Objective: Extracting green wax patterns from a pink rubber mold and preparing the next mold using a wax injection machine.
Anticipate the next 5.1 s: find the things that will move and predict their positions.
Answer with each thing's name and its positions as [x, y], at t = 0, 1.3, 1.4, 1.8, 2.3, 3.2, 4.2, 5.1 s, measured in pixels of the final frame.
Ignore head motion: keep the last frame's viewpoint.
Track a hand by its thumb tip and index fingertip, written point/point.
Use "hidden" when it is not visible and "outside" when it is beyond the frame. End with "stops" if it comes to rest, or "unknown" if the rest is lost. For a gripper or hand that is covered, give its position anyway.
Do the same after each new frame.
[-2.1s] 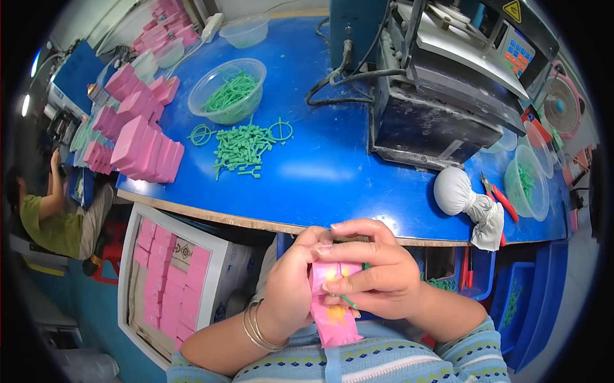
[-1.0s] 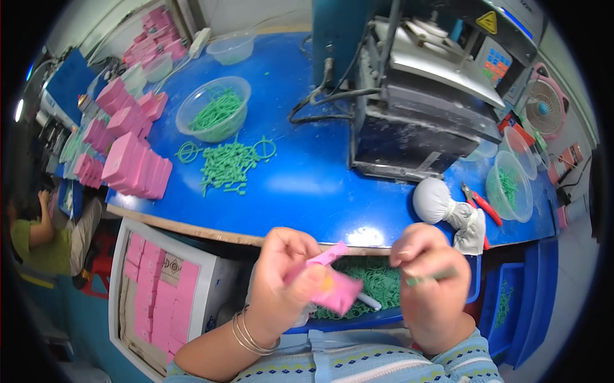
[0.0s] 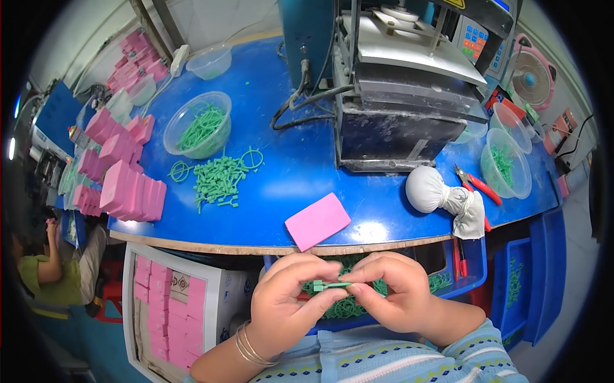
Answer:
pink rubber mold: [318, 221] [299, 245] [283, 243] [291, 274] [296, 246] [279, 319] [354, 279] [305, 240]
pink rubber mold: hidden hidden hidden hidden [406, 45] [406, 45] [406, 45] [436, 203]
white cloth powder pouch: [440, 196] [440, 196] [440, 196] [432, 196] [332, 277] [340, 303] [425, 209] [425, 209]
clear plastic plate: [416, 98] [416, 98] [416, 98] [416, 98] [416, 98] [416, 98] [416, 98] [408, 257]
left hand: [335, 284]/[329, 265] [257, 230]/[294, 216] [223, 217]/[279, 217] [255, 224]/[310, 244] [254, 230]/[316, 236] [252, 328]/[296, 273] [333, 277]/[333, 266] [326, 278]/[273, 184]
right hand: [350, 289]/[347, 278] [339, 303]/[339, 266] [328, 318]/[321, 289] [447, 216]/[444, 187] [377, 290]/[359, 285] [359, 309]/[342, 278] [357, 281]/[360, 256] [459, 299]/[409, 268]

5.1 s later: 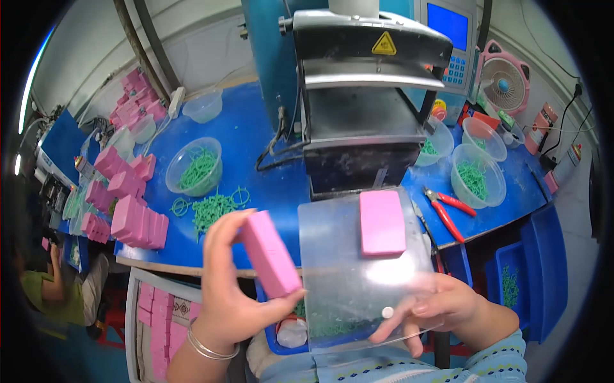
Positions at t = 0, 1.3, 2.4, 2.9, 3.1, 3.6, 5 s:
pink rubber mold: [271, 255] [334, 283] [357, 92] hidden hidden hidden hidden
pink rubber mold: [382, 223] [270, 229] [283, 247] [116, 316] [130, 298] [183, 306] hidden
clear plastic plate: [365, 270] [353, 296] [366, 128] hidden hidden hidden [368, 135]
left hand: [297, 290]/[250, 216] [340, 310]/[345, 291] [295, 275]/[275, 228] [145, 303]/[95, 309] [146, 304]/[115, 295] [189, 310]/[185, 309] [324, 329]/[298, 272]
right hand: [421, 306]/[373, 281] [362, 336]/[342, 324] [432, 141]/[408, 150] [452, 133]/[429, 144] [454, 148]/[435, 141] [453, 147]/[439, 144] [324, 283]/[302, 299]

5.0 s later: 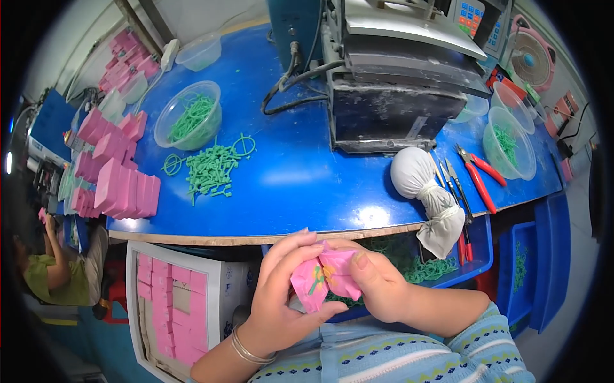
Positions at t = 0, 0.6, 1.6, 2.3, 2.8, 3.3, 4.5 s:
pink rubber mold: [326, 278] [295, 281] [311, 288] [316, 299] [322, 312] [300, 297] [320, 313]
green wax pattern: [316, 280] [287, 260] [308, 280] [331, 319] [353, 339] [435, 340] [334, 280]
left hand: [345, 311]/[317, 244] [249, 230]/[289, 238] [278, 249]/[300, 238] [285, 255]/[303, 246] [290, 272]/[309, 259] [266, 260]/[292, 263] [332, 292]/[330, 269]
right hand: [349, 256]/[320, 276] [324, 319]/[321, 294] [320, 301]/[312, 277] [322, 311]/[307, 303] [340, 331]/[323, 321] [379, 347]/[383, 328] [348, 280]/[349, 267]

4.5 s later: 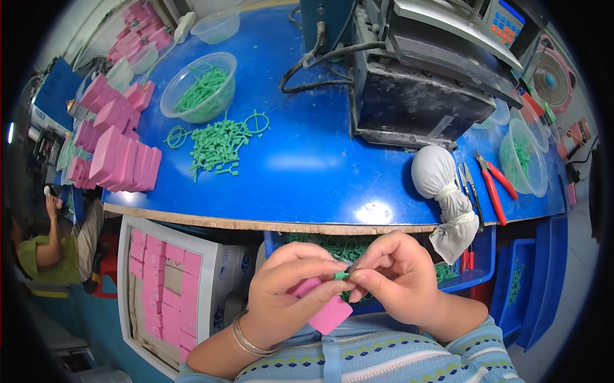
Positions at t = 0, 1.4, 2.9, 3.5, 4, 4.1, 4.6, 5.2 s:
pink rubber mold: hidden hidden [422, 170] [309, 160] [309, 160] [309, 160] [306, 179] [307, 183]
pink rubber mold: [324, 308] [341, 297] [270, 225] [361, 222] [375, 276] [371, 261] [486, 85] [460, 32]
clear plastic plate: [449, 67] [449, 67] [418, 231] [373, 252] [388, 268] [387, 264] [478, 183] [468, 102]
left hand: [338, 287]/[340, 263] [336, 311]/[330, 277] [340, 285]/[255, 163] [368, 255]/[353, 185] [367, 295]/[392, 296] [368, 288]/[384, 272] [320, 198]/[287, 164] [321, 202]/[289, 167]
right hand: [359, 276]/[361, 262] [346, 308]/[346, 279] [458, 296]/[410, 252] [389, 316]/[350, 288] [378, 311]/[369, 315] [381, 315]/[360, 305] [536, 265]/[474, 214] [545, 139]/[477, 103]

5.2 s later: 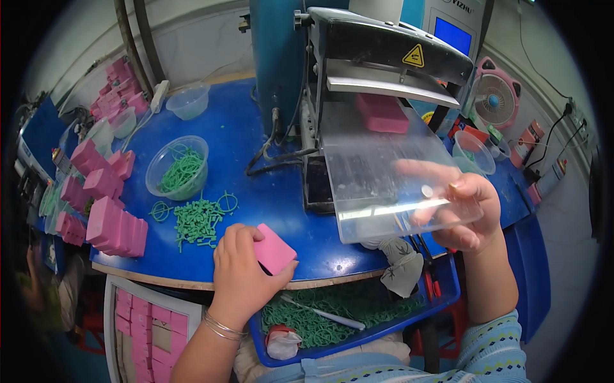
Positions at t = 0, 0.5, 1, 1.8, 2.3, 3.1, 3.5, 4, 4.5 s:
pink rubber mold: [273, 250] [272, 249] [271, 249] [264, 247] [173, 271] [139, 348] hidden hidden hidden
pink rubber mold: [382, 113] [368, 101] hidden hidden hidden hidden hidden hidden hidden
clear plastic plate: [389, 172] [377, 149] [376, 147] [372, 143] [360, 150] hidden hidden [373, 146] [373, 146]
left hand: [287, 264]/[258, 238] [284, 264]/[257, 239] [282, 264]/[255, 238] [268, 261]/[247, 239] [190, 282]/[144, 265] [159, 343]/[157, 337] [159, 343]/[147, 332] [313, 360]/[304, 308] [317, 343]/[307, 302]
right hand: [463, 180]/[399, 169] [459, 161]/[431, 183] [446, 146]/[424, 169] [422, 142]/[404, 180] [422, 138]/[429, 175] [442, 146]/[437, 164] [431, 212]/[418, 210] [295, 346]/[319, 316] [307, 323]/[303, 316]

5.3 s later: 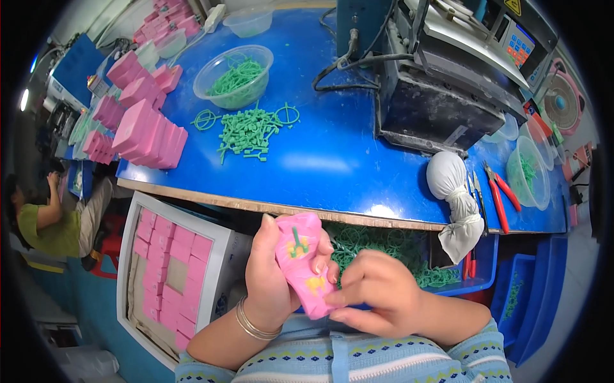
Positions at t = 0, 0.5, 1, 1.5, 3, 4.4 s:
pink rubber mold: [304, 264] [327, 281] [324, 283] [337, 294] [365, 181] [367, 253]
green wax pattern: [297, 243] [322, 276] [328, 292] [349, 316] [384, 246] hidden
left hand: [261, 217]/[313, 227] [298, 231]/[314, 229] [296, 231]/[324, 230] [315, 242]/[335, 242] [372, 255]/[375, 238] [363, 272]/[361, 235]
right hand: [335, 309]/[337, 292] [341, 285]/[331, 271] [336, 296]/[325, 273] [349, 305]/[340, 292] [384, 252]/[386, 236] [375, 267]/[382, 241]

